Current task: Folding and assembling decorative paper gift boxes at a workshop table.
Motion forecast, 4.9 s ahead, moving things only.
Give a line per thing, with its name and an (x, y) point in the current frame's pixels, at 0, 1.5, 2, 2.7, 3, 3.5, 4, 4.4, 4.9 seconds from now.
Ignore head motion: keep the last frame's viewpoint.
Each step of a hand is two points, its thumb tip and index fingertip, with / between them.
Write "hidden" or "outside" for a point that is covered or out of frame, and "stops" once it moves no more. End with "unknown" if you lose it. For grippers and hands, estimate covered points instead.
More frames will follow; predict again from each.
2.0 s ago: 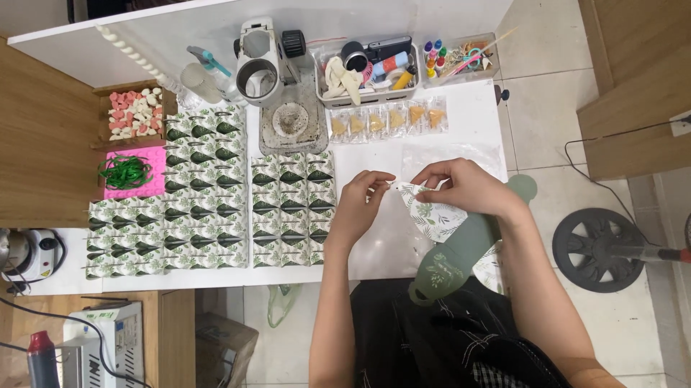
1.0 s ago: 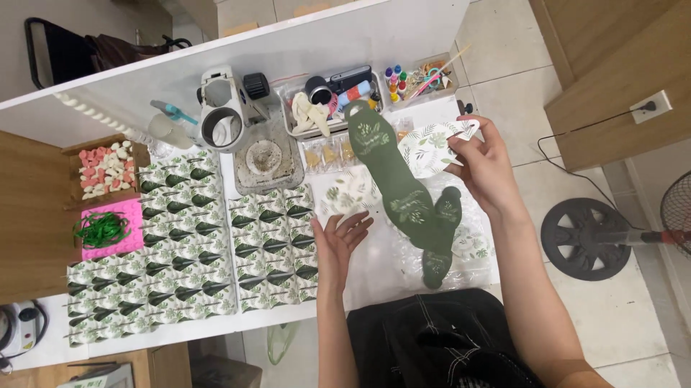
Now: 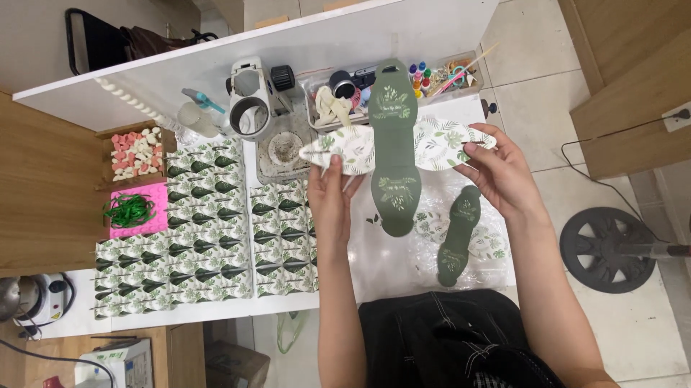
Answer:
green and white leaf-print paper box template: (394, 145) (405, 231) (401, 243) (336, 202) (336, 176) (395, 127) (423, 135) (438, 140) (397, 144)
left hand: (331, 160)/(333, 157) (394, 183)/(395, 172) (389, 193)/(394, 182) (266, 209)/(263, 209) (274, 207)/(269, 206) (334, 156)/(315, 142) (474, 147)/(377, 110) (484, 147)/(341, 113) (434, 144)/(381, 120)
right hand: (469, 149)/(468, 131) (418, 170)/(405, 166) (407, 186)/(406, 173) (389, 221)/(389, 214) (393, 222)/(388, 217) (454, 125)/(436, 122) (458, 138)/(432, 129) (464, 139)/(420, 124) (436, 141)/(417, 139)

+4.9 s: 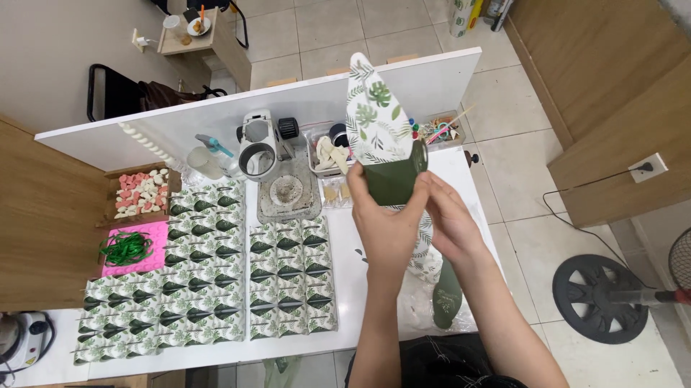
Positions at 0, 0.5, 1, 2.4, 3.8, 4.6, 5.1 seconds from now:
green and white leaf-print paper box template: (391, 179) (382, 190) (384, 192) (417, 237) (434, 220) (449, 242) (426, 197)
left hand: (423, 176)/(377, 156) (357, 188)/(354, 167) (351, 201)/(329, 181) (432, 220)/(416, 223) (446, 187)/(430, 160) (453, 212)/(447, 213) (364, 184)/(359, 171)
right hand: (426, 178)/(409, 176) (427, 177)/(421, 157) (446, 172)/(462, 141) (458, 169)/(414, 198) (449, 186)/(445, 164) (497, 165)/(434, 198) (536, 180)/(567, 133)

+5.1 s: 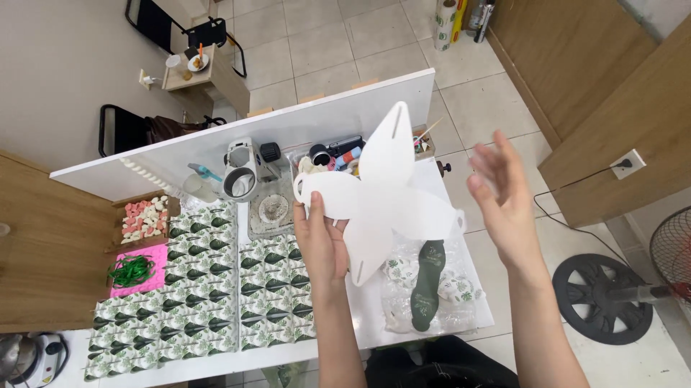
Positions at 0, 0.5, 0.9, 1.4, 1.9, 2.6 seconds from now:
green and white leaf-print paper box template: (380, 203) (377, 200) (364, 200) (357, 201) (355, 209) (357, 206)
left hand: (318, 195)/(317, 182) (350, 203)/(340, 182) (342, 200)/(340, 183) (318, 201)/(320, 185) (323, 207)/(321, 193) (314, 212)/(315, 194)
right hand: (470, 179)/(497, 133) (400, 190)/(399, 183) (391, 184)/(383, 183) (379, 185)/(375, 184) (370, 191)/(367, 187) (390, 183)/(379, 179)

